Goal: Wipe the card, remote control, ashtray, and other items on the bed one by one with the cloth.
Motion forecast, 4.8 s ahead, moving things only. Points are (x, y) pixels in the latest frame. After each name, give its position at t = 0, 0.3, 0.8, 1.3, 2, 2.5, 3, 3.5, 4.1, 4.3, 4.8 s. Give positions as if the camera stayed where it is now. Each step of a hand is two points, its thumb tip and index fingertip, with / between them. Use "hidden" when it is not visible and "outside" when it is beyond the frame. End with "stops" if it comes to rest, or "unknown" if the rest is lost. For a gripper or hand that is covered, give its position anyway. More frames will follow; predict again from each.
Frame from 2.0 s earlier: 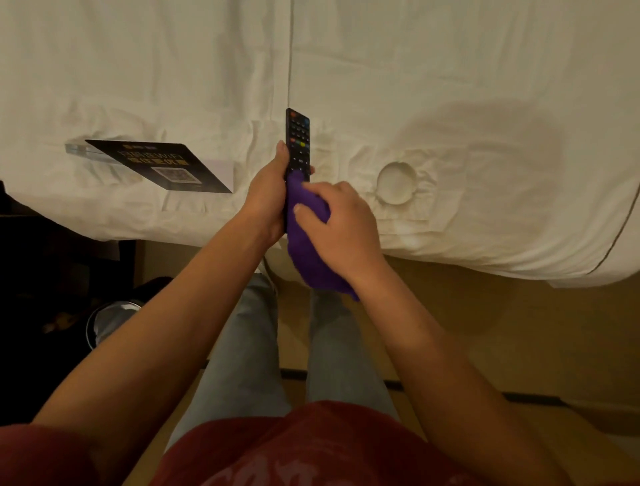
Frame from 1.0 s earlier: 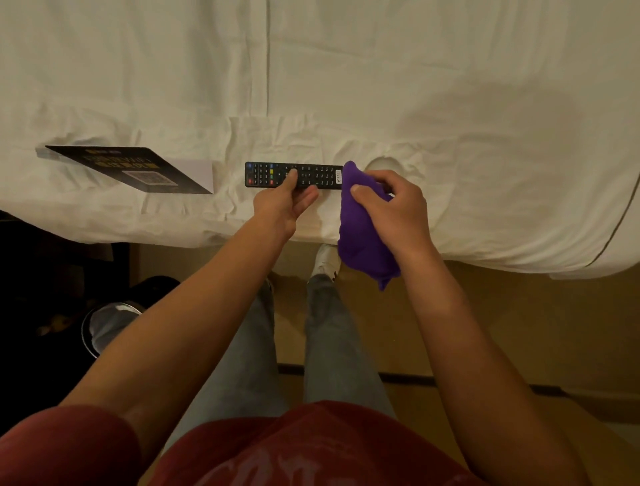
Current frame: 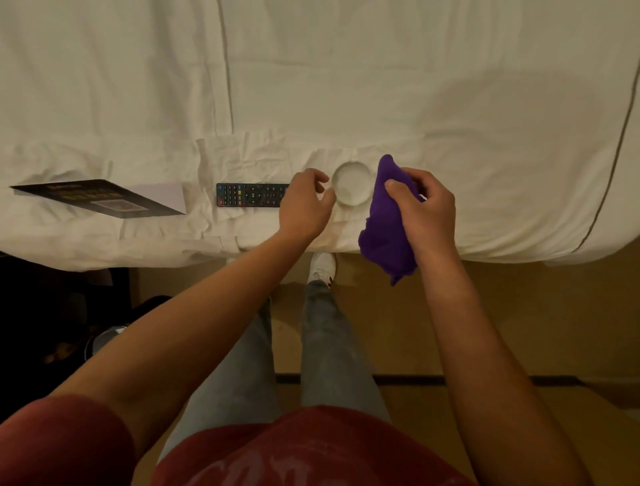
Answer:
purple cloth: (388, 220) (411, 232) (408, 238) (388, 218) (273, 249) (289, 236) (293, 232) (266, 271) (284, 273) (296, 253) (318, 247)
white round ashtray: (353, 183) (353, 183) (353, 186) (347, 191) (265, 202) (257, 231) (222, 213) (242, 211) (261, 197) (259, 213) (264, 228)
left hand: (329, 187)/(325, 179) (346, 181)/(337, 167) (332, 174)/(330, 166) (320, 200)/(340, 158) (260, 173)/(281, 184) (255, 185)/(281, 208) (211, 186)/(241, 188) (226, 168)/(258, 169) (235, 156)/(268, 161) (238, 164)/(261, 162) (256, 196)/(261, 165)
right hand: (392, 180)/(396, 169) (416, 196)/(418, 186) (413, 202)/(414, 192) (395, 178)/(398, 169) (269, 214)/(279, 201) (264, 185)/(273, 173) (285, 189)/(289, 176) (279, 201)/(257, 209) (274, 215)/(270, 222) (278, 209)/(292, 189) (292, 195)/(287, 189)

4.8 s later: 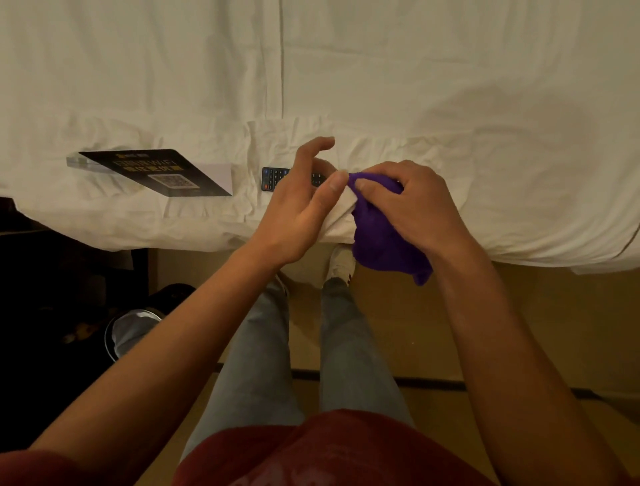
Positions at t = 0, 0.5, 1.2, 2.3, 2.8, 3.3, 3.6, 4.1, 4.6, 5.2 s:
purple cloth: (382, 230) (383, 240) (364, 256) (352, 235) (417, 269) (445, 263) (451, 255) (456, 217) (346, 192) (40, 311)
white round ashtray: (338, 205) (317, 216) (311, 199) (348, 172) (349, 190) (394, 186) (402, 183) (396, 181) stops
left hand: (341, 169)/(332, 144) (311, 158)/(333, 191) (288, 155)/(325, 173) (337, 144)/(374, 179) (338, 150)/(354, 177) (388, 176)/(377, 183) (399, 180)/(391, 163) (396, 159)/(379, 152) (350, 169)/(328, 182) outside
right hand: (362, 175)/(354, 171) (352, 181)/(342, 180) (351, 195)/(341, 193) (350, 184)/(353, 162) (395, 222)/(389, 219) (437, 219)/(432, 213) (440, 211)/(436, 206) (455, 174)/(459, 164) (359, 138)/(354, 131) outside/(49, 221)

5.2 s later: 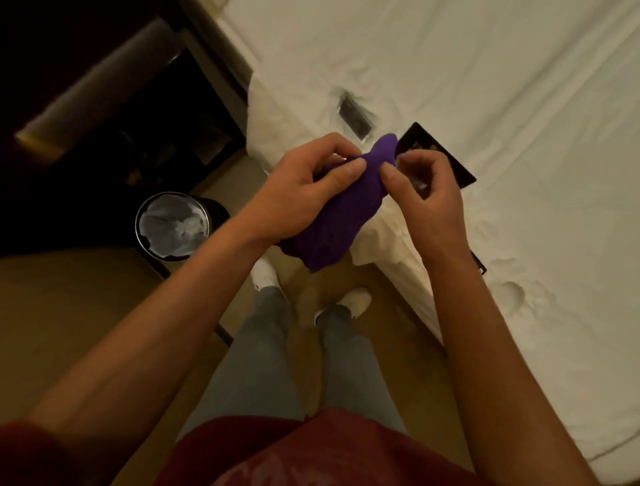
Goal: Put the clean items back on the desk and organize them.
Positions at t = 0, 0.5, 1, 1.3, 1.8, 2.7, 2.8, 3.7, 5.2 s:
purple cloth: (342, 208) (172, 116) (101, 38) (120, 33) (110, 27) (104, 21) (107, 27) stops
black WiFi QR code card: (437, 150) (437, 150) hidden hidden hidden hidden hidden hidden (423, 166)
left hand: (355, 167)/(358, 170) (78, 25)/(102, 43) (31, 8)/(36, 14) outside (54, 17)/(25, 28) (84, 36)/(48, 36) (69, 22)/(7, 10) (84, 4)/outside (361, 114)/(375, 115)
right hand: (386, 166)/(397, 159) (138, 70)/(147, 59) outside outside outside (127, 33)/(149, 43) outside (108, 8)/outside (425, 183)/(439, 171)

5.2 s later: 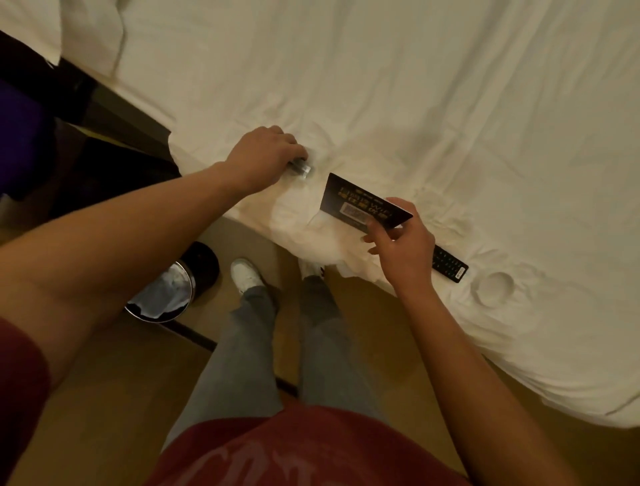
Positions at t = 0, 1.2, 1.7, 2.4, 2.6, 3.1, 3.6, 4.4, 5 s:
black WiFi QR code card: (364, 205) (117, 113) outside outside outside outside outside outside outside
small dark acrylic sign block: (294, 164) outside outside outside outside outside outside outside outside
left hand: (288, 158)/(305, 152) outside outside outside outside outside outside outside outside
right hand: (372, 219)/(385, 200) (78, 127)/(78, 115) outside outside outside outside outside outside outside

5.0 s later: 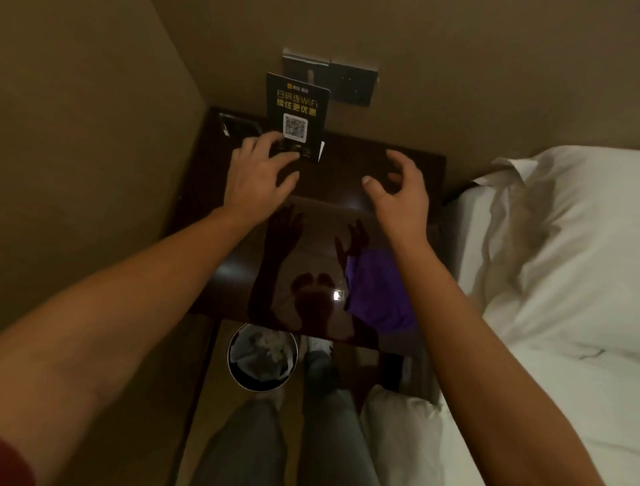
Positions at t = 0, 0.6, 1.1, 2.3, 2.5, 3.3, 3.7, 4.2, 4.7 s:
left hand: (294, 175)/(291, 155) (349, 292)/(354, 269) (460, 457)/(469, 429) outside outside outside outside outside outside
right hand: (367, 176)/(389, 151) (412, 337)/(438, 315) outside outside outside outside outside outside outside

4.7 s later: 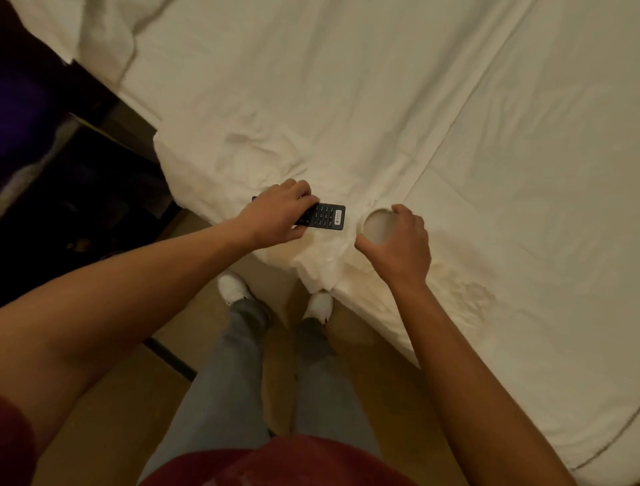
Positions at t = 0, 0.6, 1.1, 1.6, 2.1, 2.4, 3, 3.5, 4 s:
black remote control: (302, 213) (40, 143) outside outside outside outside outside outside outside
white round ashtray: (381, 227) (126, 118) outside outside outside outside outside outside outside
left hand: (302, 226)/(311, 200) (43, 160)/(32, 120) outside outside outside outside outside outside outside
right hand: (356, 238)/(393, 208) (101, 139)/(133, 86) outside outside outside outside outside outside outside

